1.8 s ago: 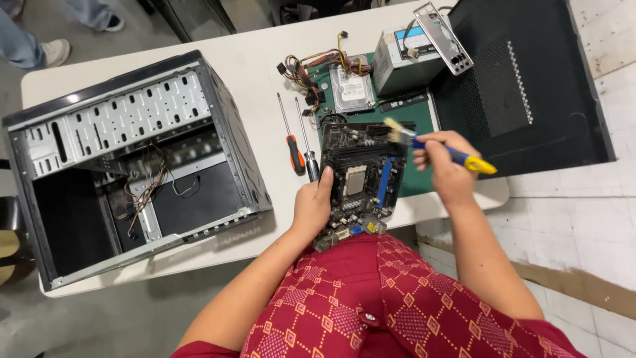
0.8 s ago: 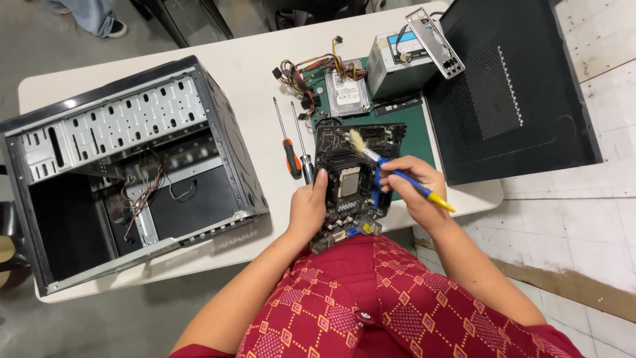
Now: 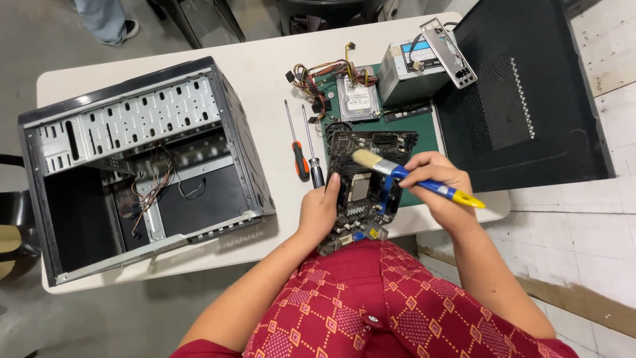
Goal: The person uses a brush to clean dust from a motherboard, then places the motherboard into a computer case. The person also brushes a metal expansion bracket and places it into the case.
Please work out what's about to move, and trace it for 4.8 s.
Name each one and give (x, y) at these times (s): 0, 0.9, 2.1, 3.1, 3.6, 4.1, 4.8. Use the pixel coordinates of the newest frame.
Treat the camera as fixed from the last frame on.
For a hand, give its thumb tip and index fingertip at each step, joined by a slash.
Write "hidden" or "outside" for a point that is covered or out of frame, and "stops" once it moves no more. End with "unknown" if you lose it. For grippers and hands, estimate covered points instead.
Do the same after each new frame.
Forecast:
black motherboard: (365, 187) (372, 187) (364, 188) (366, 185) (365, 186) (367, 189) (351, 158)
blue and yellow paintbrush: (417, 181) (422, 171) (402, 190) (406, 184) (424, 177) (442, 148) (399, 141)
left hand: (335, 177)/(336, 212) (339, 179)/(336, 214) (333, 177)/(336, 211) (333, 177)/(337, 210) (334, 176)/(338, 210) (336, 177)/(337, 213) (310, 151)/(327, 176)
right hand: (406, 185)/(401, 181) (418, 175)/(431, 169) (384, 192)/(397, 189) (391, 187)/(403, 182) (407, 173)/(419, 172) (427, 143)/(438, 141) (382, 135)/(388, 139)

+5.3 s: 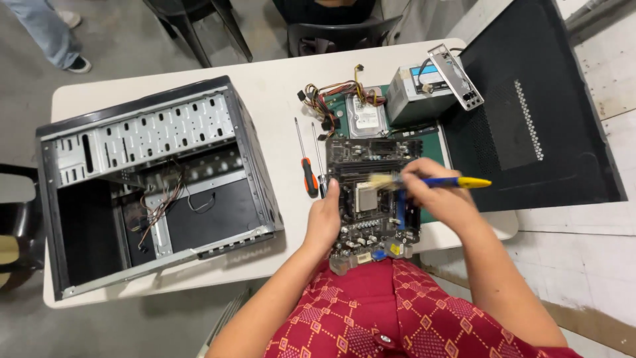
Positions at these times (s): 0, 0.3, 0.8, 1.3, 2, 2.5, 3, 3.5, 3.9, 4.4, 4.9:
black motherboard: (373, 199) (379, 201) (376, 204) (379, 204) (386, 209) (383, 207) (381, 193) (384, 194) (382, 200) (380, 205) (381, 206)
blue and yellow paintbrush: (429, 182) (443, 188) (440, 197) (438, 203) (429, 228) (428, 212) (462, 187) (466, 202) (454, 215) (450, 216) (445, 224)
left hand: (336, 185)/(347, 211) (343, 189)/(354, 221) (338, 193)/(350, 226) (343, 193)/(353, 226) (349, 195)/(362, 228) (343, 195)/(357, 227) (337, 186)/(351, 220) (344, 187)/(350, 223) (340, 188)/(346, 229) (340, 193)/(344, 234) (343, 193)/(348, 233)
right hand: (406, 178)/(403, 178) (413, 179)/(412, 181) (408, 185)/(412, 176) (410, 186)/(412, 181) (377, 209)/(379, 210) (387, 191)/(392, 194) (412, 173)/(418, 184) (416, 178)/(415, 185) (408, 191)/(409, 204) (404, 193)/(405, 204) (399, 202)/(402, 208)

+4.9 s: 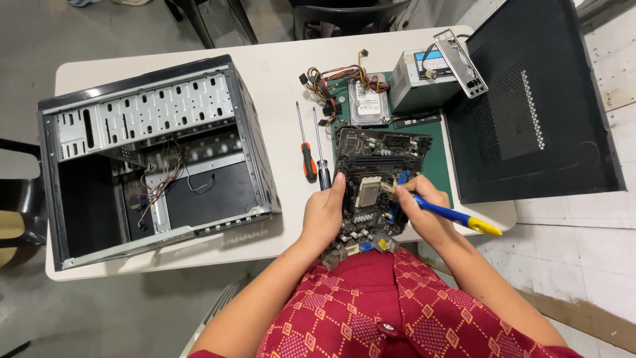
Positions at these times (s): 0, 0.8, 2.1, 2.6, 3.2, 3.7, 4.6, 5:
black motherboard: (377, 191) (382, 192) (379, 191) (380, 192) (368, 166) (370, 171) (355, 153) (333, 136)
blue and yellow paintbrush: (440, 211) (491, 193) (460, 194) (448, 200) (468, 165) (459, 180) (449, 173) (458, 169)
left hand: (339, 176)/(342, 216) (347, 179)/(348, 217) (341, 177)/(346, 216) (341, 174)/(349, 210) (317, 167)/(333, 205) (320, 168)/(332, 207) (308, 155)/(325, 190) (300, 163)/(321, 197)
right hand: (395, 187)/(398, 194) (449, 155)/(448, 160) (416, 168)/(416, 173) (408, 175)/(405, 177) (425, 133)/(427, 132) (423, 138)/(426, 139) (403, 165)/(411, 177) (414, 144)/(417, 151)

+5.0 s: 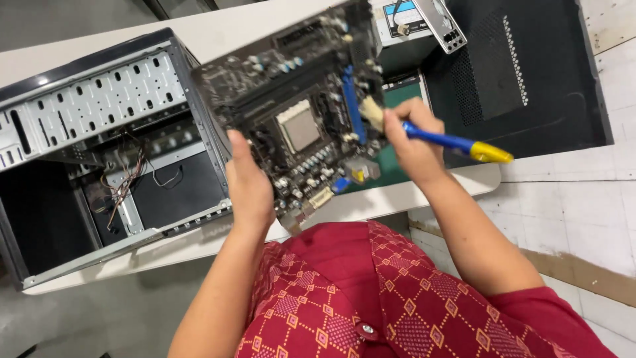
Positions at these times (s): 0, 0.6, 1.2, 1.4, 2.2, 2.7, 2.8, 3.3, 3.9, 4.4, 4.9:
black motherboard: (296, 113) (294, 118) (317, 125) (324, 124) (346, 141) (321, 129) (331, 135) (334, 136) (332, 126) (355, 160) (354, 156)
blue and yellow paintbrush: (435, 137) (412, 152) (442, 133) (447, 147) (464, 133) (456, 149) (462, 145) (480, 152) (476, 171) (475, 135) (491, 129)
left hand: (262, 149)/(292, 181) (231, 142)/(257, 180) (257, 137)/(272, 177) (261, 140)/(278, 180) (290, 144)/(285, 184) (257, 144)/(277, 186) (264, 147)/(284, 192) (266, 144)/(284, 191) (265, 136)/(271, 186) (302, 154)/(292, 187) (300, 156)/(291, 191)
right hand: (387, 113)/(391, 120) (365, 153)/(369, 158) (381, 113)/(379, 107) (385, 122)/(385, 120) (412, 103)/(408, 100) (417, 110)/(412, 111) (420, 103)/(418, 102) (437, 111)/(433, 111) (426, 143)/(423, 155) (421, 101)/(416, 107) (436, 103)/(436, 103)

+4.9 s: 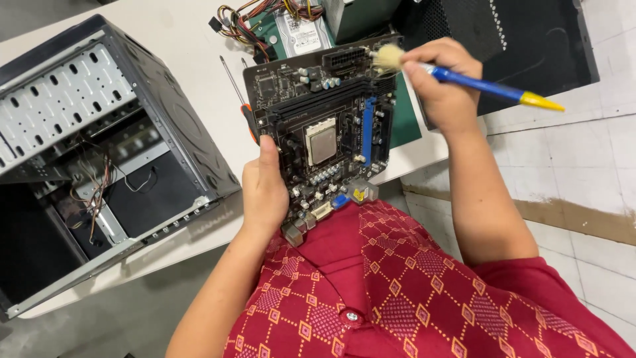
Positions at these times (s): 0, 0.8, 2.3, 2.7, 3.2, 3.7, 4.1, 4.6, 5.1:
black motherboard: (324, 133) (329, 140) (328, 142) (325, 141) (338, 146) (337, 146) (339, 144) (324, 118) (325, 109)
blue and yellow paintbrush: (467, 82) (476, 69) (461, 79) (458, 76) (479, 66) (461, 87) (460, 87) (429, 116) (440, 100)
left hand: (265, 141)/(264, 179) (277, 144)/(273, 185) (275, 143)/(274, 184) (274, 145)/(272, 185) (286, 144)/(281, 186) (290, 143)/(286, 186) (291, 141)/(288, 182) (261, 125)/(287, 167) (259, 123)/(287, 163)
right hand: (406, 61)/(405, 61) (430, 41)/(428, 48) (435, 55)/(439, 78) (430, 55)/(436, 77) (445, 36)/(450, 61) (436, 54)/(439, 72) (439, 51)/(442, 71) (408, 76)/(402, 100) (422, 61)/(417, 82)

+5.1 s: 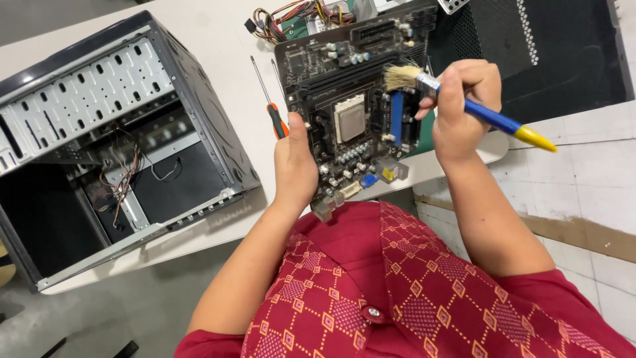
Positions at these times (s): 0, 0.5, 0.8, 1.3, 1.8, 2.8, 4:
black motherboard: (354, 109) (344, 99) (340, 96) (331, 96) (318, 97) (309, 85) (329, 95)
blue and yellow paintbrush: (469, 106) (429, 126) (395, 176) (407, 152) (435, 127) (379, 166) (405, 127)
left hand: (290, 118)/(312, 160) (285, 114)/(303, 154) (280, 113)/(298, 152) (275, 112)/(294, 151) (258, 114)/(282, 150) (256, 106)/(279, 145) (287, 115)/(302, 156)
right hand: (454, 68)/(446, 88) (396, 99)/(398, 106) (352, 169)/(356, 168) (373, 135)/(378, 134) (396, 121)/(409, 106) (389, 169)/(376, 158) (407, 124)/(401, 121)

